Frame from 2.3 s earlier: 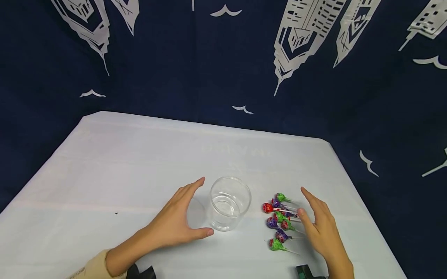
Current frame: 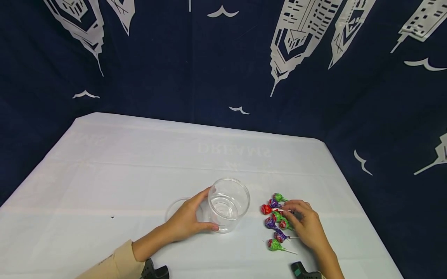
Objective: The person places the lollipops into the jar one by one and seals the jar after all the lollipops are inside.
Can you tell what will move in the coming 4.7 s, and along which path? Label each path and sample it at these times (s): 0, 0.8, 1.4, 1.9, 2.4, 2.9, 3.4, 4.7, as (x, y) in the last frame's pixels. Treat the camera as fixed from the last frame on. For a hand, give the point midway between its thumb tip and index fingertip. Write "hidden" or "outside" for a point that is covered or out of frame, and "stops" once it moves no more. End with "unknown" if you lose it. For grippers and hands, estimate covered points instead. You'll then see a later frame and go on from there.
red lollipop: (267, 209) (271, 205) (269, 203) (266, 193) (253, 197) (243, 202) (222, 209) (222, 209)
right hand: (288, 211) (290, 206) (290, 202) (290, 195) (276, 196) (264, 197) (267, 194) (297, 188)

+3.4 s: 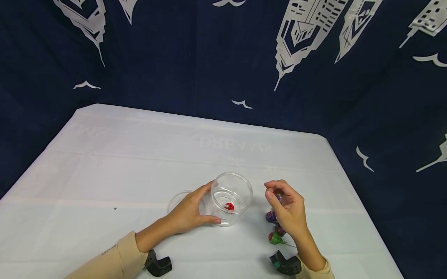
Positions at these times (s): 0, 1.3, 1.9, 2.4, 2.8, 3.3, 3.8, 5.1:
green lollipop: (280, 192) (280, 192) (280, 192) (280, 192) (280, 192) (280, 192) (280, 190) (277, 183)
right hand: (270, 189) (299, 183) (302, 187) (298, 194) (298, 196) (298, 197) (299, 194) (297, 187)

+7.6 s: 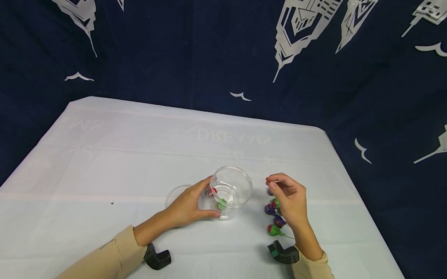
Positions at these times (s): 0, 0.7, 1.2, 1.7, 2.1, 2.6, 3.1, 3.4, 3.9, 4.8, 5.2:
purple lollipop: (270, 191) (270, 191) (270, 191) (270, 191) (270, 191) (270, 191) (270, 191) (270, 191) (273, 190) (274, 189) (277, 182)
right hand: (273, 182) (278, 182) (289, 180) (293, 182) (295, 185) (298, 188) (294, 190) (294, 193) (293, 195) (294, 194) (297, 189)

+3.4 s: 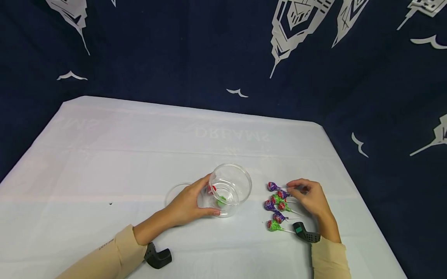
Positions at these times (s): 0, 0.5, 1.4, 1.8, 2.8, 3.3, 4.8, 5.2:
purple lollipop: (272, 187) (272, 186) (273, 186) (276, 179) (267, 175) (267, 174) (225, 185) (225, 185)
right hand: (293, 188) (292, 190) (292, 190) (296, 184) (288, 180) (288, 179) (266, 184) (272, 182)

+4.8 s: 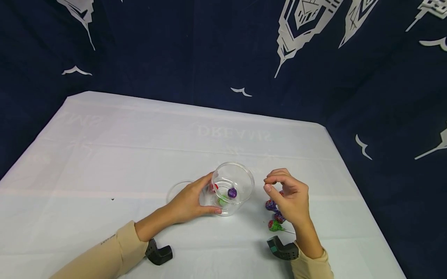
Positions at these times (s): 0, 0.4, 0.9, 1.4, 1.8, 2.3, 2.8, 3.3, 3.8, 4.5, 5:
right hand: (270, 184) (276, 182) (284, 182) (293, 182) (300, 182) (297, 186) (300, 188) (299, 193) (299, 195) stops

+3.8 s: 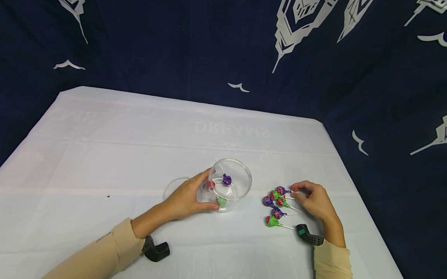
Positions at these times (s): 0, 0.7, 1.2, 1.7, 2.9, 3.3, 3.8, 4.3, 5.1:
purple lollipop: (281, 191) (281, 191) (281, 190) (281, 189) (282, 183) (281, 182) (278, 179) (276, 179) (273, 179)
right hand: (296, 191) (296, 192) (296, 194) (297, 193) (298, 187) (298, 185) (295, 182) (294, 181) (292, 180)

